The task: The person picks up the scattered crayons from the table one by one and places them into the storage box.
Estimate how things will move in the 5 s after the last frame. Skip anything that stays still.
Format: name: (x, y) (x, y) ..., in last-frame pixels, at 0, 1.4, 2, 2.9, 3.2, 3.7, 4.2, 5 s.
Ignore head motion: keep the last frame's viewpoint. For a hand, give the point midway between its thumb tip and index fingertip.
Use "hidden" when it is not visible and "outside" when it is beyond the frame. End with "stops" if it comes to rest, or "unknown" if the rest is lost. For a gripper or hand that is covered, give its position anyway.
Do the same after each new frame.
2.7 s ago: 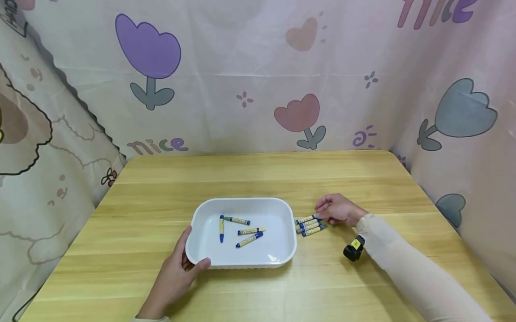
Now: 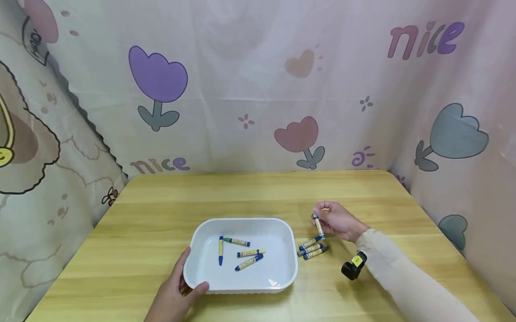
light blue crayon with yellow wrapper: (318, 226) (308, 223) (303, 222) (290, 217) (284, 217) (273, 216) (261, 219) (223, 252)
white plastic storage box: (241, 255) (241, 255) (241, 255) (241, 251) (242, 250) (244, 245) stops
right hand: (311, 215) (296, 212) (291, 211) (279, 205) (273, 205) (262, 204) (250, 206) (242, 213)

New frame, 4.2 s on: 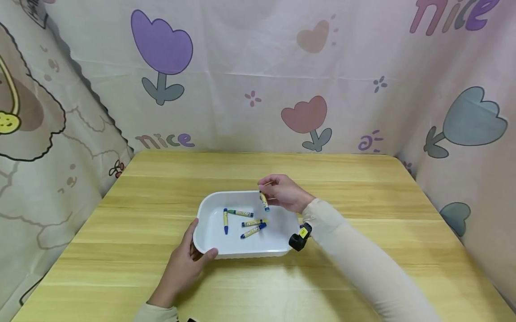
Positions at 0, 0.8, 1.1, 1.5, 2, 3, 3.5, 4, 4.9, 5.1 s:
light blue crayon with yellow wrapper: (264, 200) (226, 230) stops
dark teal crayon with yellow wrapper: (311, 224) (311, 224) (311, 224) (311, 224) (311, 224) (311, 213) (309, 204) (302, 198) (282, 195) (274, 197)
right hand: (253, 187) (245, 194) (263, 189) (288, 190) (305, 208) (309, 214) (305, 205) (294, 195) (273, 191) (265, 193)

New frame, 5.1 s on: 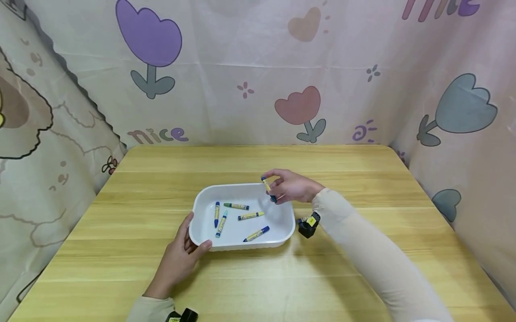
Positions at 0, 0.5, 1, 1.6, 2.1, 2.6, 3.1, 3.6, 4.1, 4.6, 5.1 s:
dark teal crayon with yellow wrapper: (268, 190) (260, 194) (251, 199) (234, 236) stops
gray crayon with yellow wrapper: (306, 218) (306, 218) (306, 218) (306, 218) (306, 218) (306, 218) (306, 218) (305, 209) (306, 200) (301, 194) (294, 185)
right hand: (260, 186) (249, 192) (241, 199) (241, 201) (265, 194) (292, 199) (306, 216) (302, 212) (298, 199) (295, 192) (287, 184)

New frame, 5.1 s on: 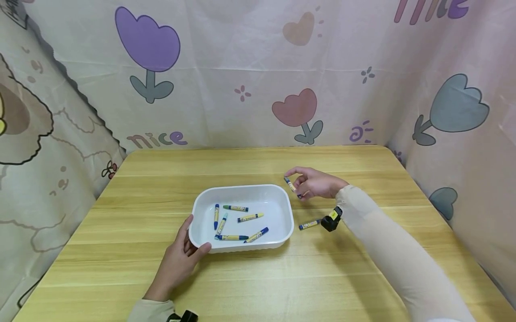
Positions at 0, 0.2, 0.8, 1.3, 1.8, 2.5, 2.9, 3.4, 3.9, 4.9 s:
gray crayon with yellow wrapper: (292, 186) (288, 184) (276, 188) (267, 191) (260, 189) (252, 216) stops
right hand: (285, 185) (281, 182) (266, 185) (256, 187) (249, 186) (262, 183) (281, 184) (298, 199) (306, 218) (306, 219)

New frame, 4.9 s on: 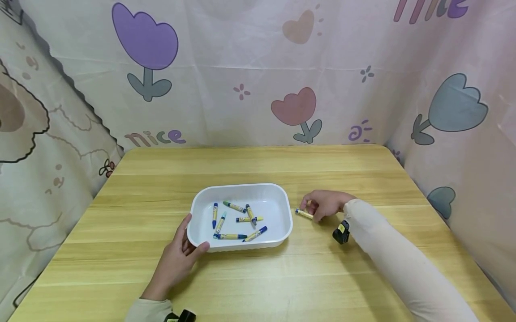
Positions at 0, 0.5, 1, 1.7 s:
dark-tipped crayon with yellow wrapper: (306, 215) (307, 194) (297, 185) (279, 187)
right hand: (305, 218) (301, 193) (291, 184) (270, 185)

